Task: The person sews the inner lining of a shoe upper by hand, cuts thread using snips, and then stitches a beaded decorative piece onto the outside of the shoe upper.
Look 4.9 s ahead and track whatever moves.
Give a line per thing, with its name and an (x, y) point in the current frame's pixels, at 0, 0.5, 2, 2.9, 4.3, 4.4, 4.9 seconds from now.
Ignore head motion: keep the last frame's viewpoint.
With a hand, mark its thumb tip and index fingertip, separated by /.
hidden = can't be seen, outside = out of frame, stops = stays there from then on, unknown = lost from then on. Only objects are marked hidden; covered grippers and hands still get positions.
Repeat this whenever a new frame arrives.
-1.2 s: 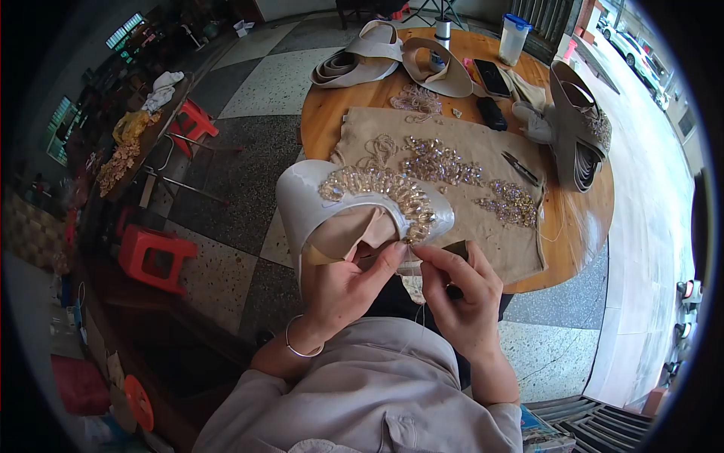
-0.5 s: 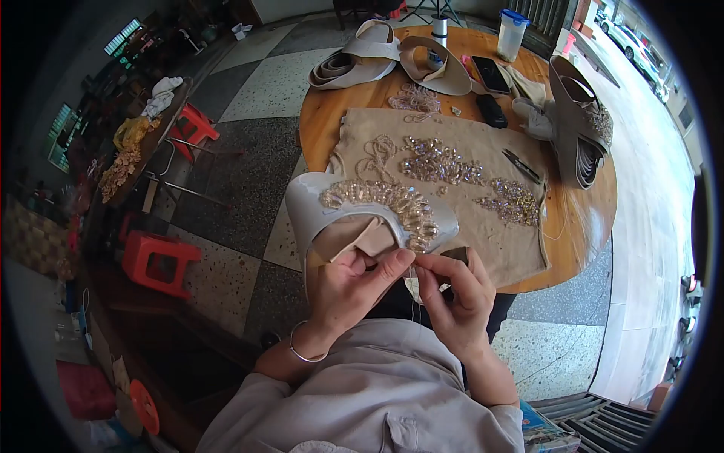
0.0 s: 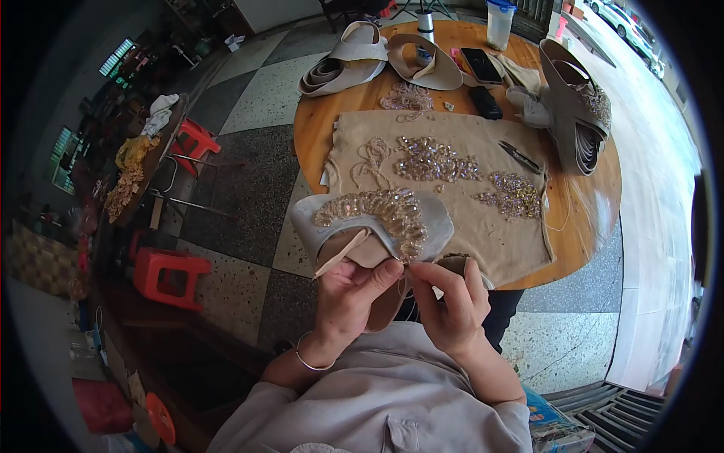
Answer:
white shoe upper with beaded ornament: (369, 226) (369, 232) (373, 276) (367, 290) (416, 219) (413, 224) (415, 227)
sewing needle with thread: (406, 267) (422, 258) (656, 166) (693, 202) (525, 219) stops
left hand: (395, 264)/(389, 234) (400, 264)/(400, 255) (391, 316)/(395, 306) (366, 352)/(379, 322) (410, 238)/(374, 205) (409, 247)/(391, 210) (414, 239)/(413, 226)
right hand: (412, 273)/(417, 259) (422, 275)/(429, 255) (659, 150)/(657, 154) unknown

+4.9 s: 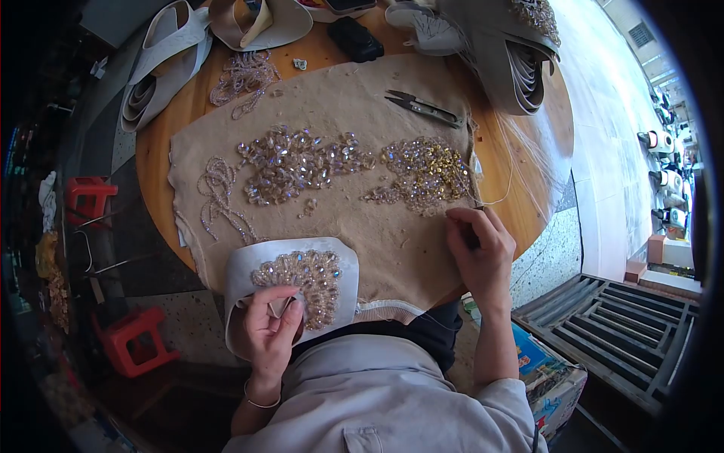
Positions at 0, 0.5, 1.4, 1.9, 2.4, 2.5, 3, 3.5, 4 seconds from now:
white shoe upper with beaded ornament: (292, 288) (293, 289) (294, 288) (294, 288) (293, 288) (294, 288) (284, 307) (245, 387) (245, 370)
sewing needle with thread: (445, 212) (439, 210) (434, 206) (445, 207) (445, 204) (444, 202) (407, 271) (292, 408) (282, 400)
left hand: (296, 304)/(289, 288) (299, 306)/(292, 290) (299, 305)/(292, 291) (300, 306)/(292, 291) (300, 304)/(292, 290) (299, 305)/(292, 291) (296, 334)/(296, 325) (286, 415)/(292, 407) (286, 392)/(293, 382)
right hand: (455, 225)/(457, 215) (451, 222)/(452, 212) (448, 233)/(444, 208) (457, 223)/(458, 210) (457, 219)/(458, 207) (456, 219)/(457, 204) (417, 283)/(412, 270) (319, 407)/(297, 417) (320, 413)/(289, 418)

